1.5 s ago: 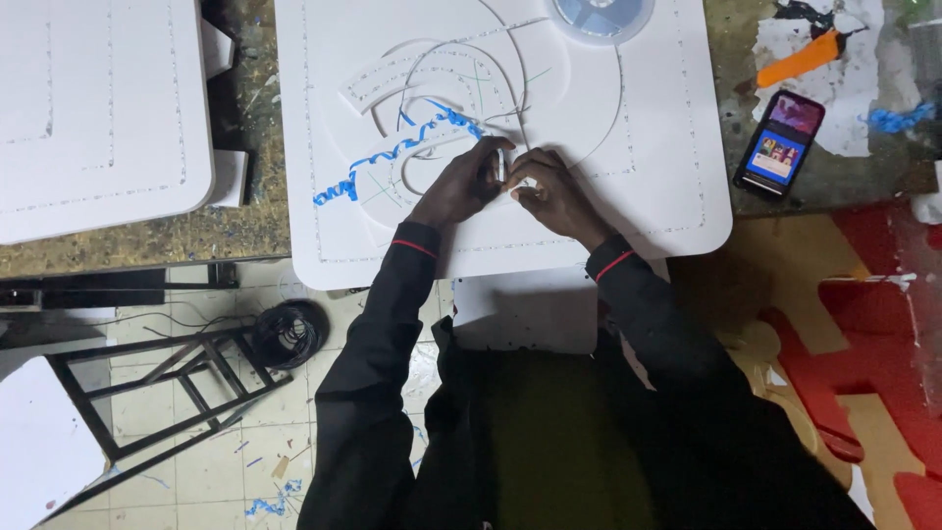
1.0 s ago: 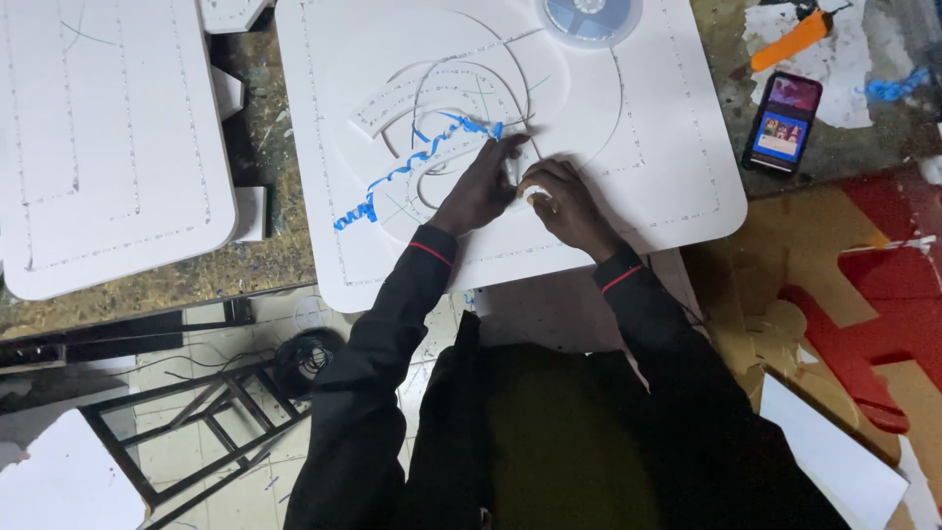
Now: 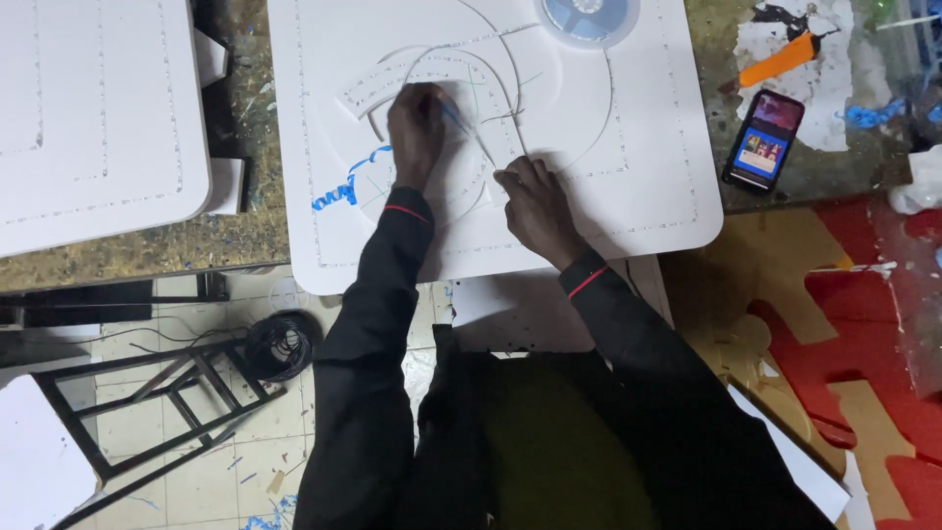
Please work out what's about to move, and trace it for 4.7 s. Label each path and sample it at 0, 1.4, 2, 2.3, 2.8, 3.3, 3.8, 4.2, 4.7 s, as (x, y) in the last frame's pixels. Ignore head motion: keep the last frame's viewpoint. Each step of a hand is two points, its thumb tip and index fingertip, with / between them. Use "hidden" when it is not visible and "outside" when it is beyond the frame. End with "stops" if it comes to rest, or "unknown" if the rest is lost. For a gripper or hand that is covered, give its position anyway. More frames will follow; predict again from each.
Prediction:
white cut-out letter a: (459, 125) (445, 115) (436, 134) (434, 129) (440, 127) (436, 127) (432, 127) stops
LED strip with blue backing: (449, 110) (467, 131) (422, 149) (419, 143) (421, 144) (419, 142) (412, 146) (409, 155) (420, 164)
left hand: (430, 100)/(442, 95) (490, 157)/(491, 134) (474, 175)/(476, 170) (477, 179)/(479, 168) (478, 181)/(482, 170) (476, 181)/(484, 170) (473, 190)/(483, 170) (466, 196)/(468, 179) (461, 198)/(469, 190)
right hand: (526, 201)/(500, 183) (484, 176)/(487, 153) (499, 171)/(493, 171) (502, 171)/(492, 167) (504, 175)/(489, 171) (502, 177)/(490, 173) (500, 173)/(485, 160) (499, 177)/(479, 168) (499, 176)/(478, 171)

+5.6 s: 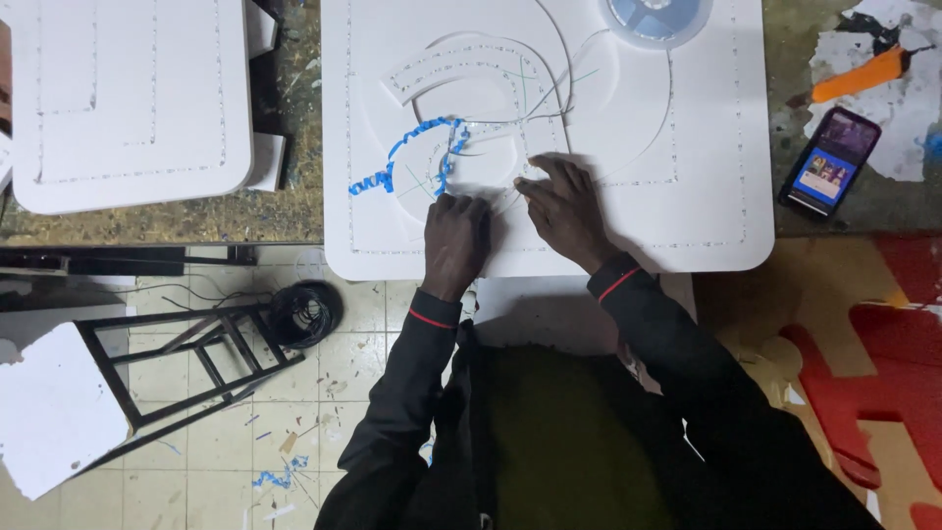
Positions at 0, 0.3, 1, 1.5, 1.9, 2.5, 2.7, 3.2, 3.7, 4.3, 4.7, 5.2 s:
white cut-out letter a: (483, 132) (475, 132) (476, 135) (474, 134) (473, 133) (472, 134) (470, 133) (469, 133) (469, 135) stops
LED strip with blue backing: (449, 165) (450, 166) (447, 168) (380, 178) (379, 168) (376, 183) (376, 181) (370, 181) (369, 177) (368, 172) (373, 167) (373, 159)
left hand: (486, 218)/(487, 213) (469, 223)/(470, 221) (468, 222)/(464, 221) (350, 180)/(347, 184) (468, 213)/(469, 198) (456, 219)/(449, 223) (455, 213)/(445, 223) (455, 211)/(443, 219) (432, 216)/(427, 216) (419, 215)/(415, 213) (405, 212)/(402, 207) (403, 200)/(399, 195)
right hand: (534, 196)/(518, 187) (530, 201)/(510, 197) (527, 207)/(508, 205) (529, 206)/(509, 207) (534, 205)/(510, 199) (530, 205)/(503, 206) (527, 207)/(500, 211) (508, 218)/(484, 218) (487, 224)/(466, 223) (466, 233)/(448, 219) (451, 232)/(437, 223) (430, 237)/(420, 219)

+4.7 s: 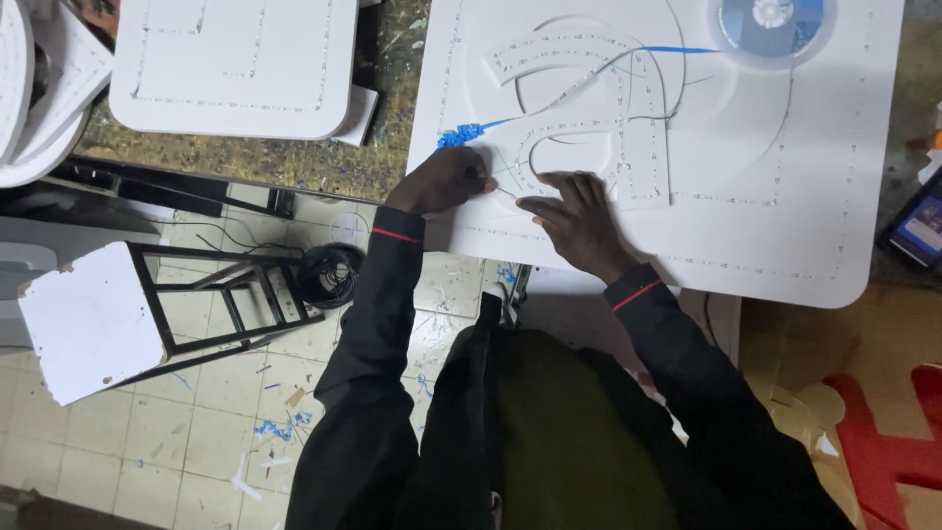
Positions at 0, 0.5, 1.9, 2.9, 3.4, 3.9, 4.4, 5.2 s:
white cut-out letter a: (571, 124) (570, 123) (603, 107) (605, 106) (609, 111) (607, 109) (606, 109) (589, 125)
LED strip with blue backing: (468, 135) (470, 128) (516, 112) (495, 147) (536, 127) (561, 112) (563, 111) (569, 111)
left hand: (490, 188)/(485, 182) (488, 175)/(483, 169) (520, 160)/(523, 154) (438, 111)/(470, 66) (532, 168)/(535, 168) (542, 160)/(545, 157) (546, 154)/(555, 155) (550, 173)/(560, 173)
right hand: (534, 216)/(521, 204) (514, 217)/(507, 196) (581, 223)/(556, 200) (569, 223)/(561, 211) (571, 227)/(552, 203) (548, 217)/(544, 188) (546, 214)/(540, 186) (559, 227)/(556, 205)

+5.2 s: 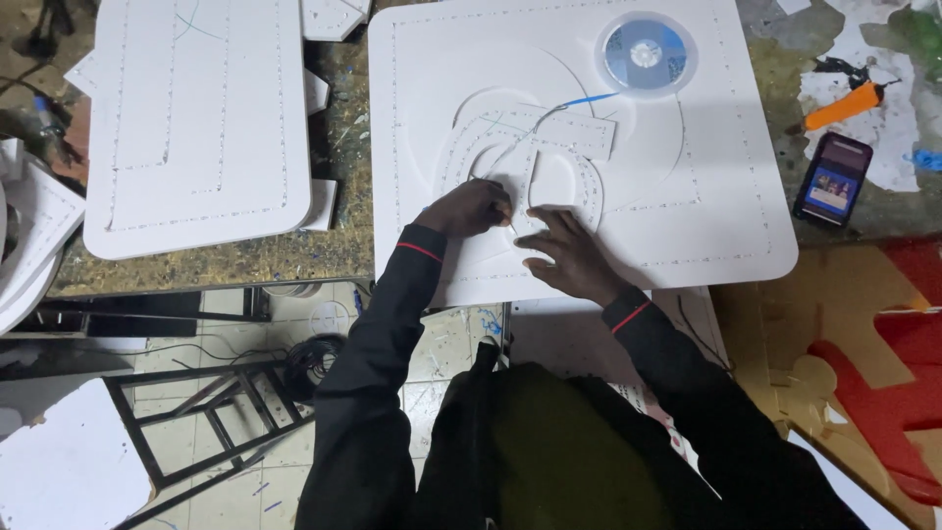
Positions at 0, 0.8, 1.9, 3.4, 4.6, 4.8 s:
LED strip with blue backing: (508, 162) (483, 175) (504, 150) (490, 180) stops
left hand: (505, 216)/(515, 215) (488, 246)/(491, 241) (488, 176)/(495, 144) (506, 244)/(501, 231) (504, 253)/(512, 242) (503, 265)/(512, 244)
right hand: (525, 260)/(517, 242) (519, 276)/(499, 246) (521, 279)/(521, 248) (508, 229)/(512, 228) (503, 229)/(508, 225) (507, 221)/(509, 217)

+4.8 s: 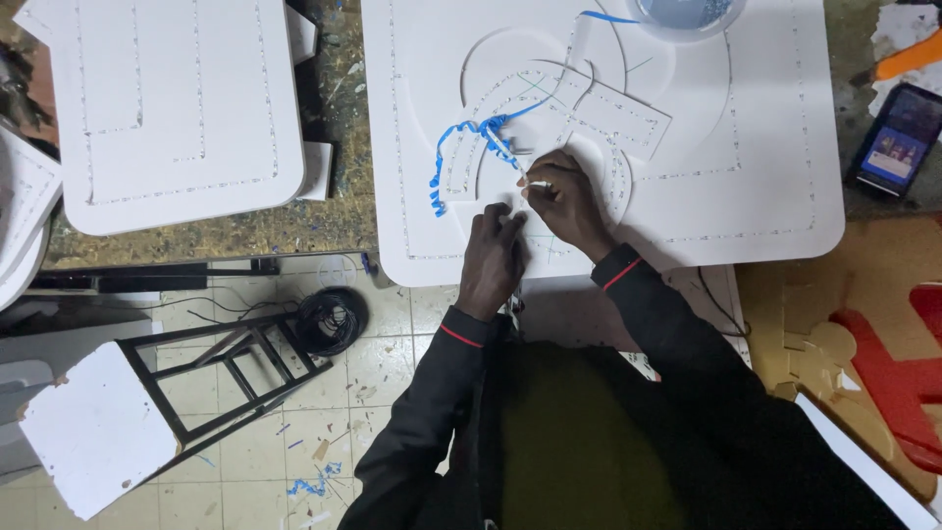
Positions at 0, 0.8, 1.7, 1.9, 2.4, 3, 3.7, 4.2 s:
white cut-out letter a: (551, 141) (545, 141) (565, 182) (565, 187) (566, 185) (568, 179) (569, 167) (569, 165)
LED strip with blue backing: (500, 144) (506, 133) (534, 140) (543, 145) (569, 77) (544, 92) (545, 78) (541, 80)
left hand: (516, 242)/(525, 218) (513, 237)/(524, 217) (552, 253)/(550, 226) (553, 227)/(553, 226) (547, 168)/(541, 144) (570, 135)/(558, 131) (570, 123)/(552, 126) (568, 118)/(551, 123)
right hand: (521, 193)/(522, 189) (534, 171)/(533, 165) (544, 155)/(553, 146) (553, 151)/(560, 144) (564, 59)/(576, 52) (577, 180)/(569, 163) (570, 199)/(552, 199) (560, 180)/(550, 159)

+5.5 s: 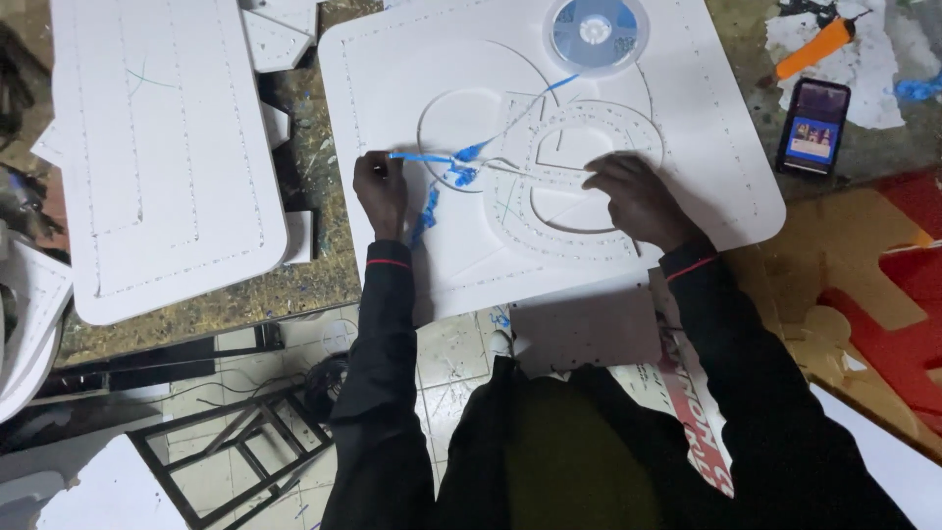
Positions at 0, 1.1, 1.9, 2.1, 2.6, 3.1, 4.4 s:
white cut-out letter a: (567, 180) (568, 179) (576, 173) (576, 173) (576, 173) (571, 183) (562, 144)
LED strip with blue backing: (459, 159) (486, 149) (523, 146) (523, 146) (523, 146) (478, 157) (470, 182)
orange utility knife: (814, 49) (814, 49) (824, 50) (804, 49) (681, 138) (563, 184) (564, 204)
left hand: (391, 154)/(390, 159) (514, 188)/(515, 184) (779, 88)/(790, 55) (766, 70)/(783, 38) (657, 146)/(677, 117) (515, 191)/(517, 180) (516, 197)/(526, 184)
right hand: (610, 197)/(586, 186) (558, 215)/(534, 187) (837, 127)/(834, 109) (872, 124)/(868, 100) (681, 160)/(675, 124) (561, 204)/(565, 167) (571, 227)/(560, 193)

